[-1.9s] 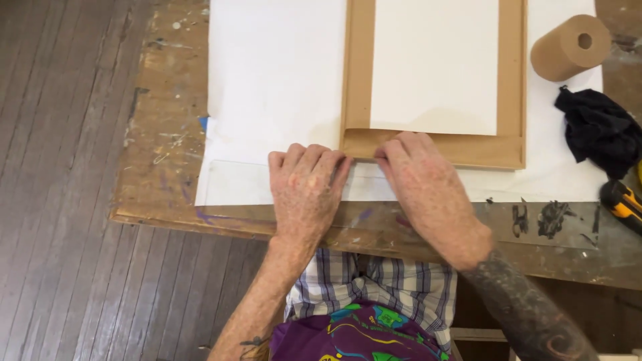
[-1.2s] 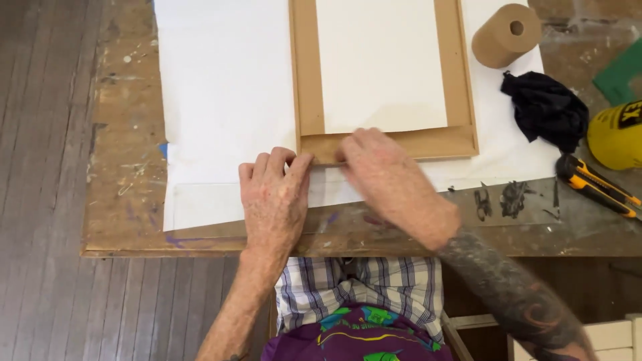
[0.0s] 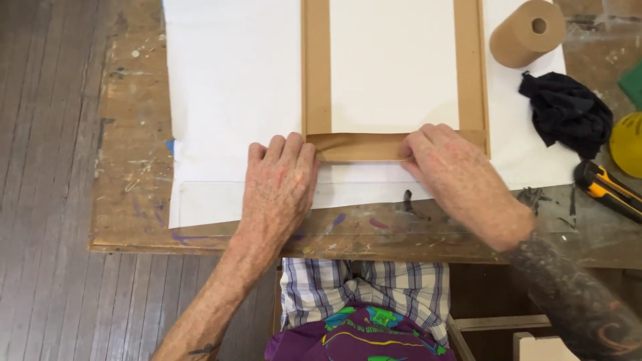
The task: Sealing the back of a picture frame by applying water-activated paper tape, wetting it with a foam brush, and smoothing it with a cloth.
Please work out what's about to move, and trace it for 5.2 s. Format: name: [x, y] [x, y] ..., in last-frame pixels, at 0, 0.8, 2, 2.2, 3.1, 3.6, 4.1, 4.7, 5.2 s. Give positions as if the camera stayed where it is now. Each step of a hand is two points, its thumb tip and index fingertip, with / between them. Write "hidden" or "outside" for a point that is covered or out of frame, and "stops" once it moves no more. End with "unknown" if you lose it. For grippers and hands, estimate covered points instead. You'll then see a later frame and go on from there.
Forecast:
black cloth: [568, 110] [568, 110] [479, 182] [452, 178] [383, 160] [325, 146] [331, 124] [338, 90] [341, 101]
left hand: [312, 155]/[304, 161] [312, 165]/[305, 161] [298, 172]/[298, 153] [296, 171]/[298, 152] [316, 180]/[294, 154] stops
right hand: [401, 167]/[410, 160] [434, 171]/[436, 161] [465, 173]/[462, 156] [434, 172]/[433, 153] [372, 166]/[354, 143] [324, 150]/[304, 144] [321, 136]/[303, 136] [344, 144]/[310, 137] [346, 143]/[333, 152]

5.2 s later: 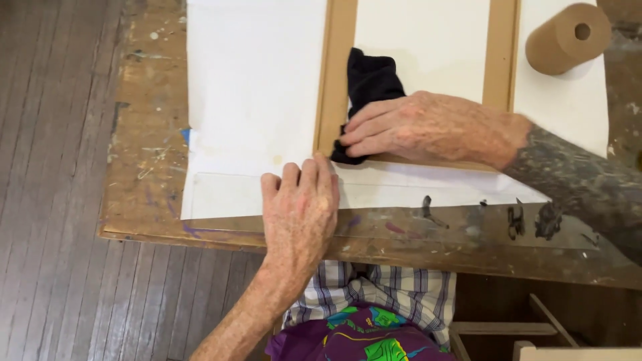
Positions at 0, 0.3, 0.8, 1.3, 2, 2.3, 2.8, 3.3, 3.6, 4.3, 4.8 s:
black cloth: [369, 95] [456, 108] [498, 108] [526, 93] [518, 95] [523, 88] [545, 81] [531, 111] [499, 117] [440, 115] [391, 99]
left hand: [332, 176]/[320, 159] [335, 176]/[315, 158] [329, 176]/[320, 161] [330, 170]/[328, 162] [329, 161]/[330, 161] [330, 163]/[330, 161] [328, 164]/[327, 165] [332, 166]/[323, 159] [331, 163]/[322, 157] [324, 177]/[313, 165] [314, 168]/[303, 157]
right hand: [372, 141]/[356, 149] [478, 158]/[437, 163] [524, 168]/[498, 164] [510, 161]/[502, 145] [508, 165]/[492, 158] [511, 147]/[500, 150] [540, 123]/[531, 111] [496, 177]/[487, 164] [431, 176]/[421, 161] [378, 168]/[364, 156] [324, 148]/[318, 138]

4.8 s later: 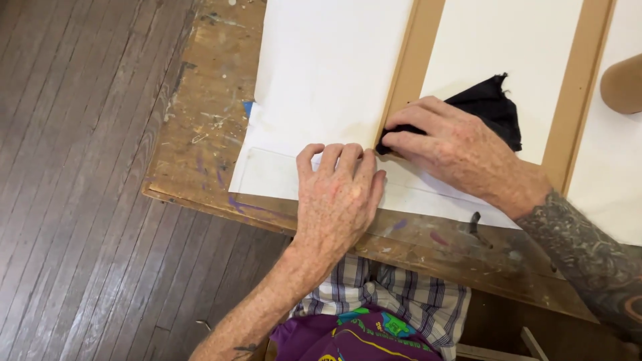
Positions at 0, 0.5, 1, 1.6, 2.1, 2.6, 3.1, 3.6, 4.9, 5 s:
black cloth: [475, 112] [475, 113] [472, 110] [470, 105] [475, 102] [477, 97] [477, 94] [472, 95] [474, 91] [477, 89]
left hand: [379, 167]/[370, 154] [378, 171]/[372, 156] [380, 172]/[372, 152] [377, 168]/[371, 153] [374, 170]/[371, 156] [376, 171]/[371, 158] [382, 179]/[381, 154] [393, 183]/[385, 148] stops
right hand: [391, 149]/[388, 138] [387, 154]/[378, 126] [392, 152]/[386, 142] [385, 145]/[394, 140] [388, 139]/[395, 130] [387, 140]/[396, 137] [405, 138]/[397, 132] [394, 134]/[388, 130] [404, 141]/[385, 133] [403, 130]/[383, 127]

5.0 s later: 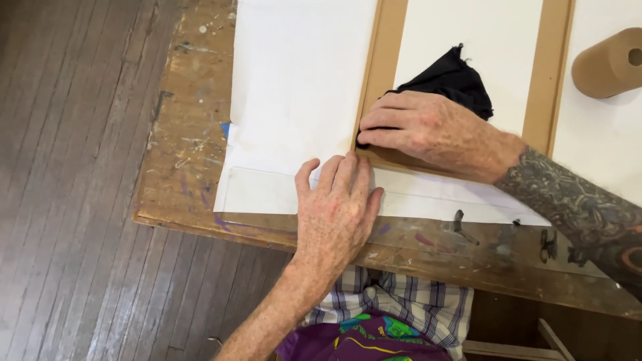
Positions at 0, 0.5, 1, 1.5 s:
black cloth: [445, 88] [502, 95] [486, 100] [548, 118]
left hand: [378, 187]/[363, 159] [377, 187]/[365, 163] [377, 186]/[368, 162] [381, 189]/[373, 170]
right hand: [379, 134]/[359, 133] [461, 161]/[439, 153] [447, 163]/[434, 173] [561, 193]/[532, 183]

